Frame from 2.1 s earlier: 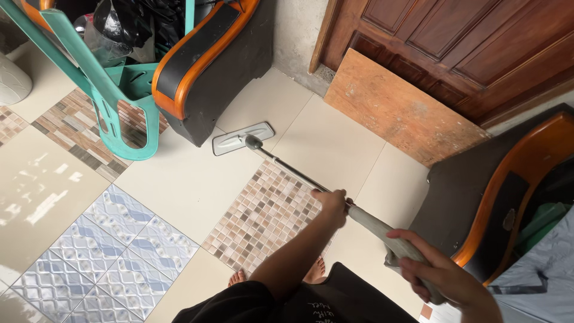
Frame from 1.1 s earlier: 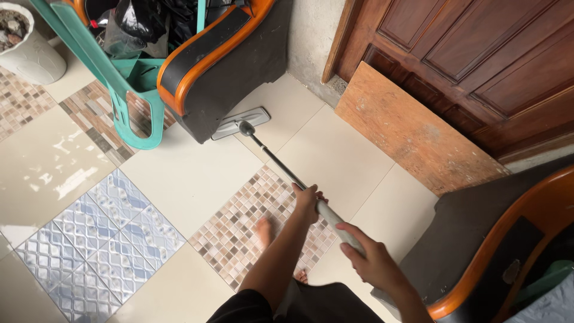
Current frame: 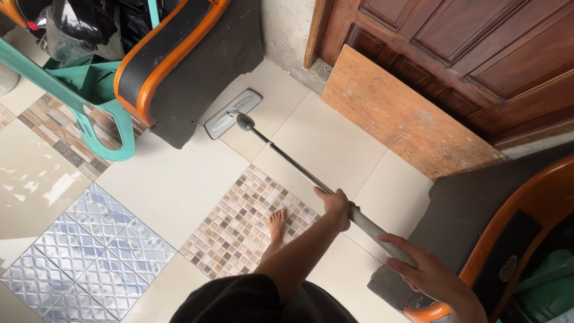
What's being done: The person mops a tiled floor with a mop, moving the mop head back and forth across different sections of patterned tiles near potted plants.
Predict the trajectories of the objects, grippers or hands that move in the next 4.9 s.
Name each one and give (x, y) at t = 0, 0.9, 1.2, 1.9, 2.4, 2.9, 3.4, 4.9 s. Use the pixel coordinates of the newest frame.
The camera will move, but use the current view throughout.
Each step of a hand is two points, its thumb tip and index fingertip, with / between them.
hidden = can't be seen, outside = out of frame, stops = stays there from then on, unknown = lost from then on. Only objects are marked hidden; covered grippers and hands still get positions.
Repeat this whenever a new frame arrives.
grey flat spray mop: (298, 167) (293, 151) (282, 146) (287, 146) (292, 131) (326, 139) (318, 131) (309, 136)
left hand: (338, 191)/(314, 189) (328, 174)/(307, 174) (318, 172)/(295, 165) (324, 167)/(303, 169) (325, 149)/(306, 151) (361, 150)/(341, 155) (349, 141)/(335, 144) (334, 152)/(323, 156)
right hand: (383, 259)/(377, 238) (356, 238)/(352, 219) (353, 226)/(348, 206) (362, 224)/(353, 204) (367, 196)/(358, 179) (427, 201)/(420, 183) (406, 183)/(399, 162) (389, 192)/(381, 170)

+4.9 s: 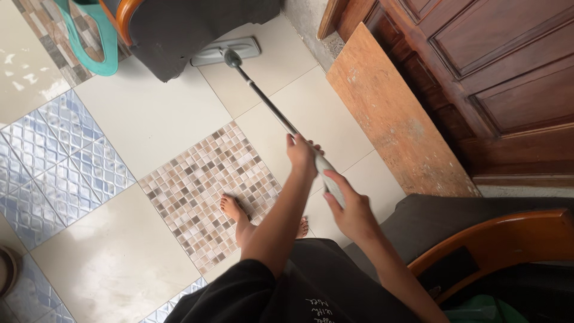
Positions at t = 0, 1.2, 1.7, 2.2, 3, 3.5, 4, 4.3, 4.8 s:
grey flat spray mop: (274, 109) (286, 118) (291, 122) (287, 128) (274, 147) (246, 153) (221, 178) (196, 176) (170, 193)
left hand: (298, 136)/(288, 136) (314, 143)/(298, 142) (311, 137)/(320, 141) (306, 139)/(312, 145) (300, 147)/(312, 151) (280, 153)/(294, 157) (266, 171)/(284, 172) (239, 172)/(254, 174) (223, 176)/(236, 179)
right hand: (324, 195)/(326, 170) (353, 205)/(353, 181) (354, 204)/(352, 178) (347, 206)/(346, 181) (360, 232)/(350, 198) (328, 236)/(320, 204) (310, 275)/(299, 231) (265, 278)/(258, 239) (253, 296)/(237, 251)

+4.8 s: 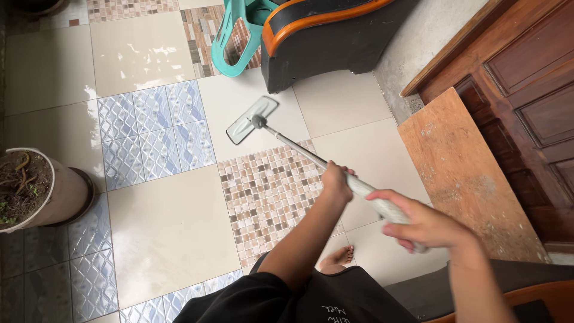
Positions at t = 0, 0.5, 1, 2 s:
grey flat spray mop: (303, 152) (301, 156) (276, 142) (290, 119)
left hand: (330, 162)/(341, 167) (327, 170)/(338, 175) (294, 166)/(307, 173) (318, 142)/(329, 146)
right hand: (381, 231)/(365, 198) (372, 235)/(362, 209) (323, 224)/(318, 204) (365, 178)/(363, 154)

